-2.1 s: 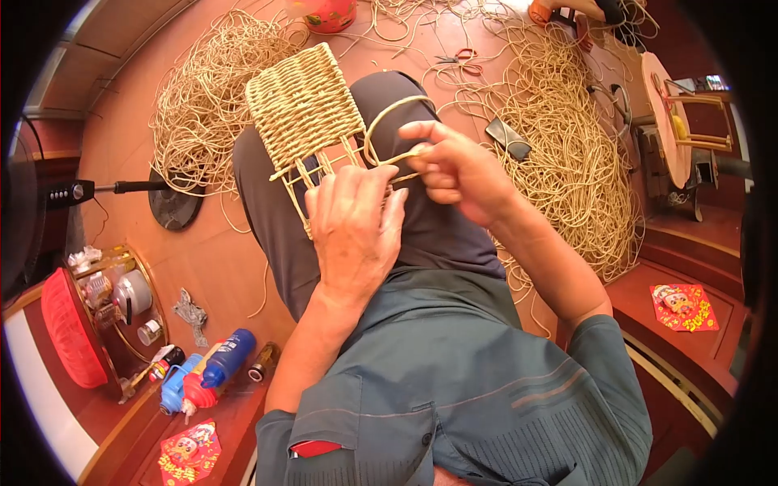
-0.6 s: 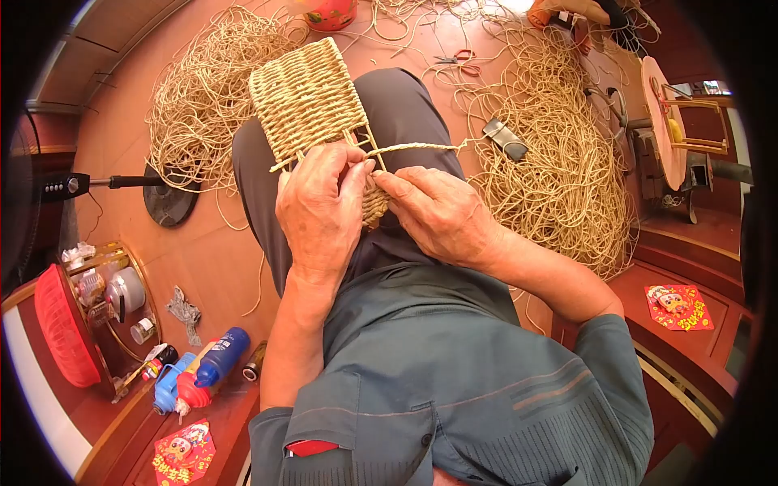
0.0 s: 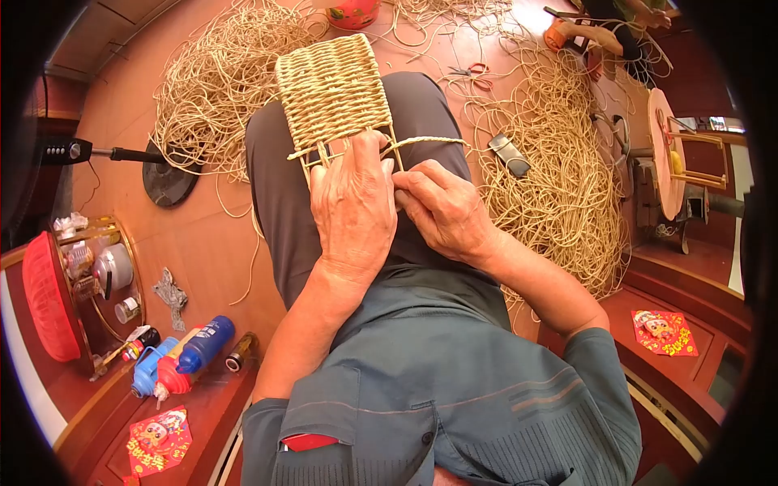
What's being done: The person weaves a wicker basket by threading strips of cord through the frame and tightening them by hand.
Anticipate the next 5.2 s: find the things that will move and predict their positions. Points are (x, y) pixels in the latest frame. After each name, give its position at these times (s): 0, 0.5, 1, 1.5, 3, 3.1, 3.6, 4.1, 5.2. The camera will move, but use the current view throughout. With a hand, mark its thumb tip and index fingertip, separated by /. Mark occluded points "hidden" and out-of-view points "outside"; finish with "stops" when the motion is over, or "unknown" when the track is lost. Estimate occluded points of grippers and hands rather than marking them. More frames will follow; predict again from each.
strand of straw weaving cord: (423, 140) (399, 161) (405, 163) (411, 163) (218, 256) (241, 231) (261, 204) (258, 194) (433, 130)
left hand: (389, 161)/(380, 145) (298, 183)/(297, 174) (323, 159)/(319, 138) (332, 188)/(315, 134) (96, 272)/(101, 269) (194, 241)/(195, 232) (308, 217)/(309, 198) (309, 201)/(306, 183) (315, 203)/(312, 205)
right hand: (401, 202)/(396, 181) (370, 220)/(353, 190) (355, 238)/(344, 196) (355, 234)/(349, 197) (324, 207)/(338, 209) (322, 209)/(337, 210) (329, 207)/(336, 206) (337, 199)/(325, 187) (603, 72)/(592, 64)

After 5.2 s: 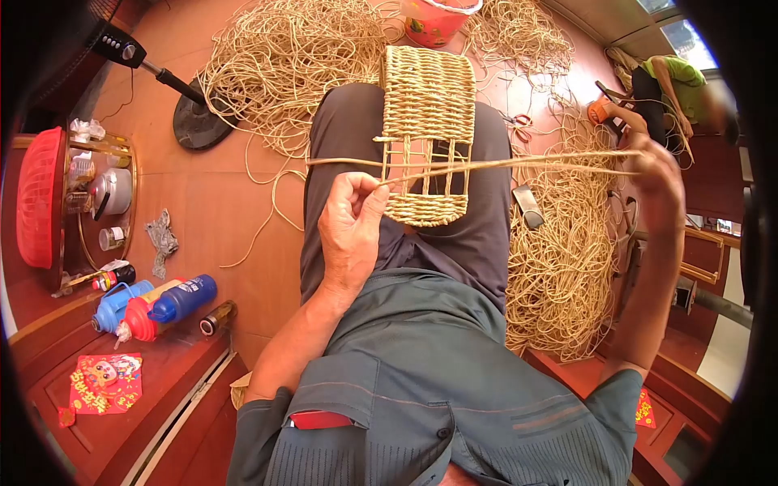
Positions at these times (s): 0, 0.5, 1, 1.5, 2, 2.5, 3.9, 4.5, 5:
strand of straw weaving cord: (511, 162) (498, 135) (456, 128) (453, 127) (452, 125) (437, 175) (499, 117) (478, 153) (468, 169)
left hand: (384, 187)/(378, 189) (374, 174)/(374, 175) (380, 180)/(393, 180) (379, 179)/(398, 179) (378, 179)/(393, 185) (405, 193)/(405, 185) (422, 196)/(418, 188) (443, 213)/(459, 190) (458, 220)/(463, 188)
right hand: (644, 159)/(637, 150) (644, 139)/(650, 115) (420, 188)/(406, 161) (407, 193)/(384, 150) (397, 184)/(382, 130) (478, 188)/(474, 172) (432, 174)/(439, 121) (504, 172)/(515, 156) (475, 161)/(485, 139)

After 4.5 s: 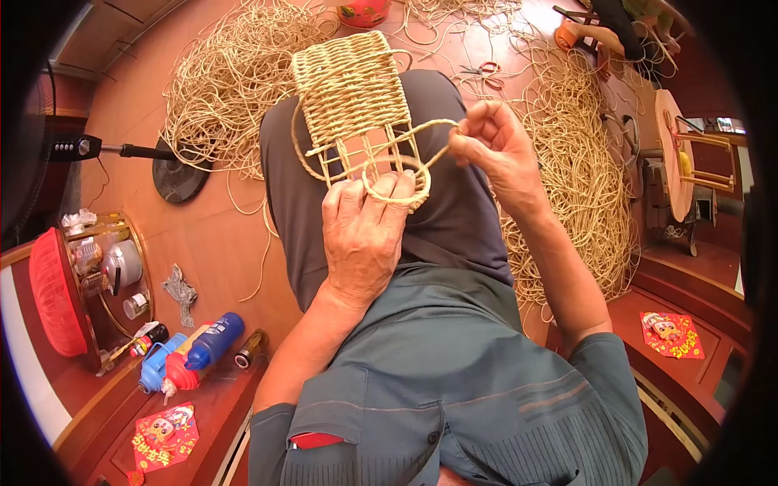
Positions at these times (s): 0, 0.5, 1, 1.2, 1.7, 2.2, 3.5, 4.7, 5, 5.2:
strand of straw weaving cord: (419, 129) (414, 150) (409, 153) (415, 166) (516, 145) (520, 158) (524, 118) (446, 138) stops
left hand: (403, 204)/(410, 176) (422, 205)/(416, 172) (422, 208)/(416, 172) (423, 208)/(414, 173) (443, 179)/(440, 177) (412, 179)/(402, 178) (443, 175)/(437, 166) (402, 153)/(397, 134) (402, 161)/(395, 109) (402, 161)/(389, 106)
right hand: (456, 139)/(465, 117) (419, 139)/(424, 110) (424, 164)/(415, 128) (446, 164)/(427, 135) (575, 137)/(582, 125) (626, 139)/(621, 137) (580, 115)/(570, 97) (420, 197)/(411, 169) (412, 193)/(410, 176) (413, 191)/(410, 177)

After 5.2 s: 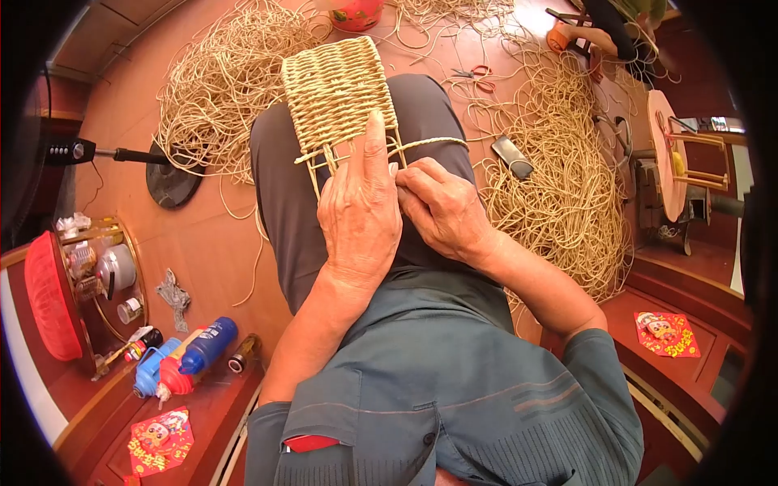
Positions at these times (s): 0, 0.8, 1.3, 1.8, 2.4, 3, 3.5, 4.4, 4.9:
strand of straw weaving cord: (428, 141) (336, 149) (412, 164) (411, 165) (260, 207) (255, 226) (271, 187) (264, 188) (289, 189)
left hand: (389, 166)/(376, 111) (273, 153)/(277, 145) (323, 180)/(303, 131) (333, 193)/(313, 146) (187, 217)/(192, 214) (193, 240)/(193, 227) (311, 203)/(321, 188) (309, 198)/(307, 186) (318, 197)/(313, 189)
right hand: (400, 195)/(397, 182) (365, 233)/(354, 187) (358, 236)/(348, 190) (357, 235)/(348, 194) (330, 212)/(338, 206) (320, 203)/(336, 207) (340, 194)/(339, 190) (320, 199)/(339, 196) (340, 214)/(349, 224)

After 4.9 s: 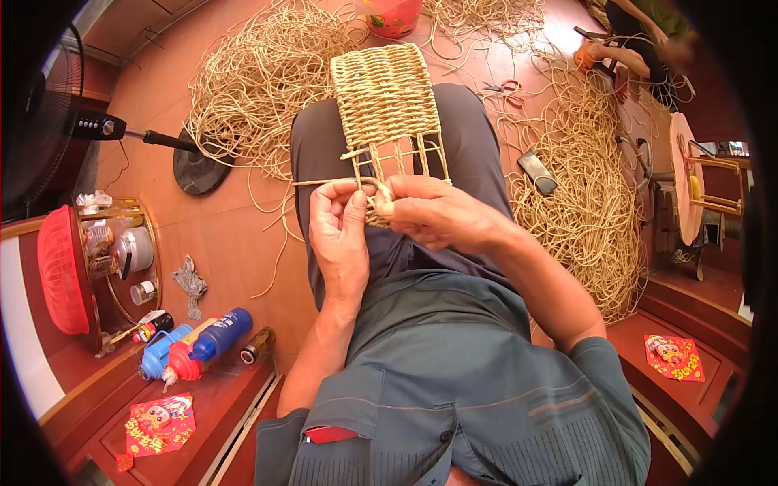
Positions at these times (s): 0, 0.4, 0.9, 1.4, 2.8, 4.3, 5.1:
strand of straw weaving cord: (334, 181) (418, 145) (404, 78) (384, 105) (344, 189) (543, 157) (468, 134)
left hand: (361, 192)/(355, 185) (382, 198)/(385, 187) (395, 190)/(393, 183) (399, 195)/(394, 189) (444, 208)/(442, 174) (444, 176)/(439, 174) (439, 183)/(438, 174)
right hand: (385, 209)/(392, 220) (476, 138)/(460, 157) (428, 180)/(416, 127) (406, 175)/(398, 122) (445, 167)/(432, 121) (643, 145)/(639, 143) (448, 169)/(426, 128)

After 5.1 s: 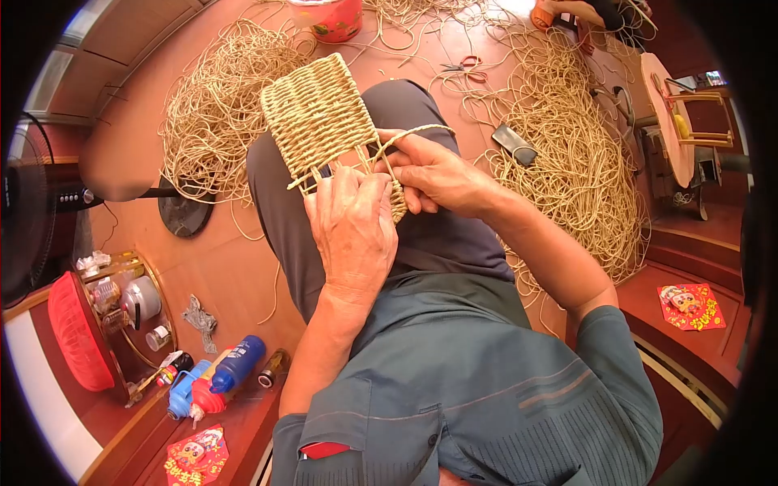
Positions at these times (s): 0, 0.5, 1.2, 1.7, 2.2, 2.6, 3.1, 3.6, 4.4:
woven wicker basket: (321, 124) (325, 134) (324, 131) (324, 125) (322, 125) (308, 139) (317, 132) stops
strand of straw weaving cord: (411, 131) (403, 130) (409, 133) (411, 115) (551, 79) (478, 93) (401, 139) (411, 135) (379, 166)
left hand: (387, 191)/(385, 182) (391, 202)/(388, 185) (402, 201)/(393, 187) (399, 204)/(388, 190) (414, 170)/(409, 172) (374, 181)/(362, 184) (367, 171)/(361, 165) (371, 179)/(357, 138) (295, 207)/(287, 178)
right hand: (396, 174)/(368, 136) (390, 178)/(364, 153) (401, 170)/(377, 142) (420, 145)/(409, 122) (610, 48)/(616, 54) (558, 75)/(558, 52) (394, 194)/(379, 172) (386, 206)/(379, 184) (366, 224)/(343, 201)

